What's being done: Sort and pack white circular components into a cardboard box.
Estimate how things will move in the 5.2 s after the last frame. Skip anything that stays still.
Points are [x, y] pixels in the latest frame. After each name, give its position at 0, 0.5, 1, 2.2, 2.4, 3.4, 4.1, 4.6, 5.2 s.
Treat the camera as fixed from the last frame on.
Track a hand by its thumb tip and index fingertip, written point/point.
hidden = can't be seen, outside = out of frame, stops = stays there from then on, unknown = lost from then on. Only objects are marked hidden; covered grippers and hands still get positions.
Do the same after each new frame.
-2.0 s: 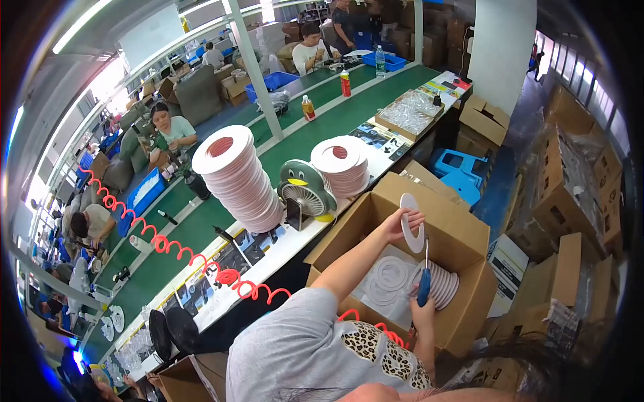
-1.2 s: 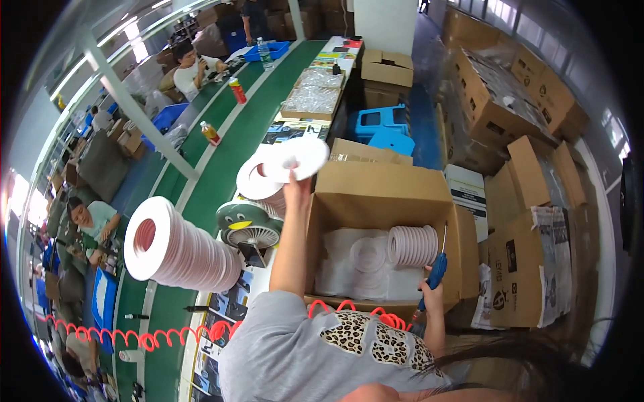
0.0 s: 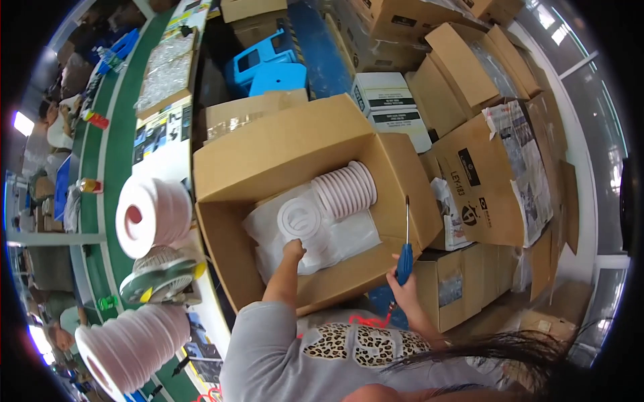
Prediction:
blue air blow gun: [406, 259] [408, 267] [362, 237] [290, 222] [291, 221] [297, 189] [285, 255] [297, 253] [298, 269]
red coiled air hose: [370, 322] [377, 303] [360, 311] [337, 305] [340, 304] [331, 276] [346, 313] [354, 317] [351, 320]
white plastic ring: [299, 218] [298, 220] [316, 181] [251, 140] [260, 137] [249, 170] [240, 184] [223, 181] [222, 202]
left hand: [305, 252]/[299, 244] [303, 236]/[300, 231] [297, 177]/[308, 175] [220, 134]/[239, 129] [218, 139]/[244, 127] [208, 186]/[231, 164] [221, 169]/[227, 170] [247, 192]/[240, 185] [207, 197]/[215, 193]
right hand: [388, 275]/[394, 259] [396, 277]/[401, 262] [361, 257]/[361, 237] [314, 244]/[312, 230] [311, 242]/[307, 228] [315, 212]/[314, 204] [311, 272]/[308, 262] [314, 274]/[311, 259] [317, 289]/[311, 277]

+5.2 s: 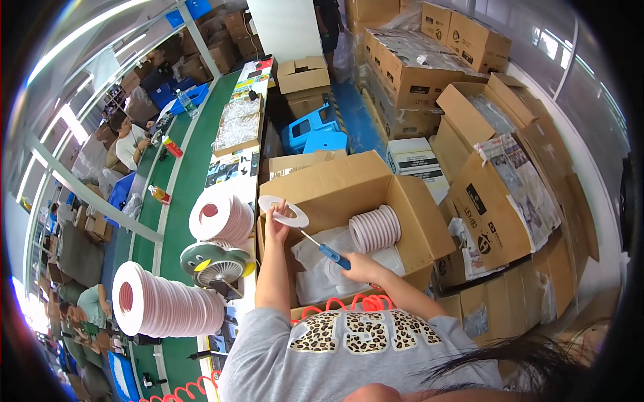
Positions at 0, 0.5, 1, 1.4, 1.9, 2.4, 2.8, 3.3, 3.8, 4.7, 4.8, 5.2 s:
blue air blow gun: [332, 254] [325, 267] [341, 244] [352, 242] [348, 243] [355, 245] [359, 245] [357, 247] [355, 252] [378, 267] [386, 274] [403, 282]
red coiled air hose: [370, 304] [368, 301] [365, 298] [365, 300] [363, 300] [366, 302] [368, 303] [369, 304] [369, 307] [382, 316] [391, 317] [414, 317]
white plastic ring: [283, 211] [276, 215] [261, 196] [208, 212] stops
left hand: [272, 208]/[278, 206] [258, 215]/[268, 207] [235, 208]/[248, 195] [199, 213]/[206, 204] [216, 212]/[227, 207] [232, 220]/[210, 211] [230, 228]/[217, 208] [230, 225]/[219, 211] [242, 206]/[219, 197] [345, 261]/[338, 252] [356, 263]/[349, 257] [364, 245]/[356, 245]
right hand: [345, 271]/[341, 264] [338, 281]/[330, 271] [342, 265]/[337, 251] [352, 265]/[348, 250] [350, 264]/[347, 250] [354, 267]/[351, 252] [359, 268]/[356, 255] [356, 269]/[354, 255] [355, 273]/[352, 259] [377, 283]/[378, 268] [383, 288]/[385, 273] [399, 294]/[402, 281]

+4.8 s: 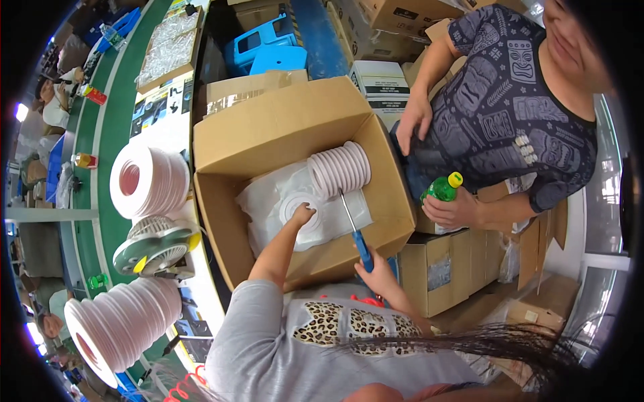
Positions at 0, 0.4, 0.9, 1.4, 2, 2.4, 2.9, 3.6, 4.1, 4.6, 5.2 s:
blue air blow gun: [361, 247] [378, 253] [364, 238] [327, 209] [354, 180] [327, 209] [310, 189] [327, 150] [316, 157] [297, 194] [322, 151]
red coiled air hose: [368, 300] [393, 298] [377, 293] [341, 287] [338, 274] [340, 288] [336, 276] [334, 247] [330, 251] [337, 277] [337, 249]
white plastic ring: hidden [315, 179] [308, 212] [311, 90] [302, 83] [293, 97] [304, 113] [287, 119] [294, 133] [284, 129] [278, 140]
left hand: [315, 211]/[306, 201] [323, 186]/[313, 184] [304, 201]/[309, 205] [279, 105]/[293, 94] [262, 103]/[279, 89] [259, 106]/[277, 94] [264, 118]/[285, 107] [251, 126]/[272, 112] [255, 139]/[277, 125] [246, 140]/[265, 125] [239, 154]/[260, 137]
right hand: [357, 264]/[359, 246] [374, 268]/[377, 251] [362, 256]/[366, 239] [332, 229]/[336, 211] [349, 200]/[354, 189] [333, 228]/[336, 214] [322, 212]/[322, 200] [332, 174]/[331, 169] [322, 180]/[320, 172] [314, 216]/[311, 206] [327, 177]/[327, 172]

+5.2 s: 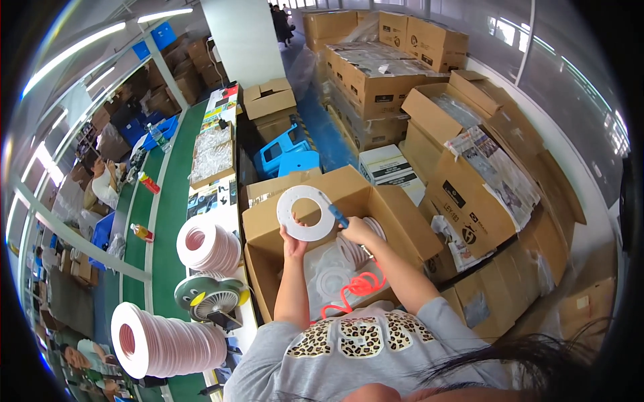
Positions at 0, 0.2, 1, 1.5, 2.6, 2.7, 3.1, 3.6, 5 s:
blue air blow gun: [336, 214] [358, 217] [388, 244] [386, 243] [346, 248] [345, 249] [358, 241] [372, 244] [412, 267]
red coiled air hose: [361, 285] [363, 293] [378, 308] [374, 307] [362, 308] [362, 309] [360, 309] [362, 310] [399, 316]
white plastic ring: [306, 212] [296, 209] [290, 204] [278, 203] [284, 204] [284, 205] [283, 209] [262, 213] [194, 241]
left hand: [281, 223]/[294, 212] [269, 225]/[282, 211] [250, 225]/[270, 209] [234, 230]/[254, 210] [254, 223]/[269, 206] [254, 224]/[269, 207] [245, 228]/[263, 212] [234, 227]/[247, 214] [344, 268]/[338, 268]
right hand: [342, 231]/[343, 229] [356, 235]/[356, 226] [381, 265]/[381, 251] [379, 263]/[379, 249] [352, 264]/[350, 254] [352, 265]/[347, 254] [357, 261]/[356, 247] [367, 264]/[365, 251] [405, 283]/[405, 271]

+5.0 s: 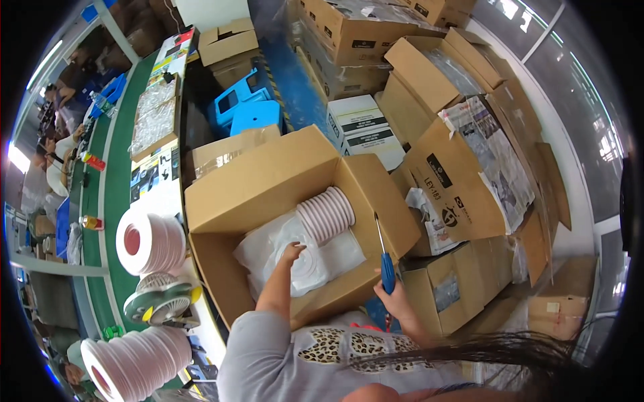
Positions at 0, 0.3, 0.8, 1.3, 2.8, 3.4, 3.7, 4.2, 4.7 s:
blue air blow gun: [386, 269] [402, 275] [364, 258] [286, 258] [279, 257] [289, 292] [304, 261] [302, 256] [309, 252]
red coiled air hose: [367, 327] [367, 322] [367, 315] [335, 312] [332, 309] [344, 325] [350, 316] [348, 315] [353, 311]
white plastic ring: hidden [310, 224] [297, 241] [255, 184] [233, 207] [221, 193] [225, 192] [238, 196] [227, 190]
left hand: [307, 245]/[300, 242] [315, 239]/[307, 235] [284, 235]/[291, 237] [224, 198]/[239, 184] [211, 205]/[221, 200] [215, 177]/[220, 176] [219, 177]/[226, 172] [233, 178]/[242, 173] [253, 210]/[242, 196]
right hand: [376, 288]/[378, 273] [390, 292]/[392, 277] [362, 277]/[364, 262] [305, 274]/[305, 263] [299, 274]/[291, 262] [311, 305]/[298, 293] [321, 284]/[310, 270] [317, 276]/[309, 264] [323, 268]/[319, 255]

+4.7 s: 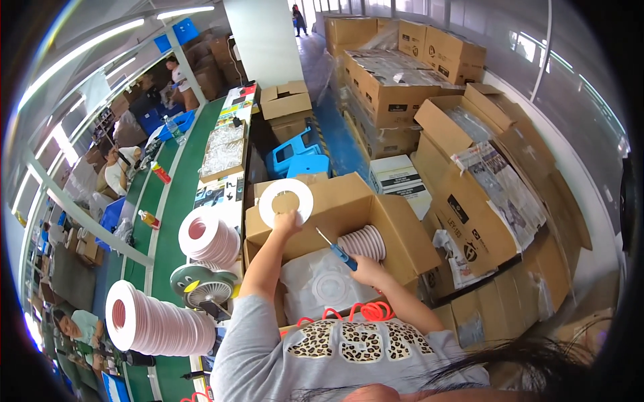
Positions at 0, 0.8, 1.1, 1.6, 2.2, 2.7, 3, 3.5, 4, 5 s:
blue air blow gun: [342, 256] [335, 247] [328, 259] [329, 254] [371, 245] [383, 250] [387, 258] [415, 289] [413, 284] [351, 241]
red coiled air hose: [373, 312] [365, 304] [363, 308] [361, 307] [364, 310] [368, 314] [374, 316] [406, 327] [410, 321] [367, 300]
white plastic ring: [286, 203] [293, 217] [285, 211] [287, 206] [244, 207] [197, 230] stops
white plastic ring: hidden hidden hidden hidden hidden hidden hidden [341, 260] [356, 284] [345, 171]
left hand: [301, 229]/[294, 217] [301, 246]/[298, 232] [298, 238]/[292, 227] [301, 230]/[295, 222] [264, 229]/[256, 221] [222, 238]/[202, 226] [271, 231]/[261, 215] [348, 275]/[339, 269] [346, 272]/[345, 277] [318, 178]/[331, 171]
right hand: [352, 269]/[350, 261] [348, 262]/[346, 256] [341, 271]/[340, 266] [341, 268]/[340, 259] [368, 261]/[370, 250] [377, 266]/[378, 252] [382, 274]/[382, 261] [408, 300]/[413, 290] [409, 296]/[412, 283] [357, 256]/[361, 245]

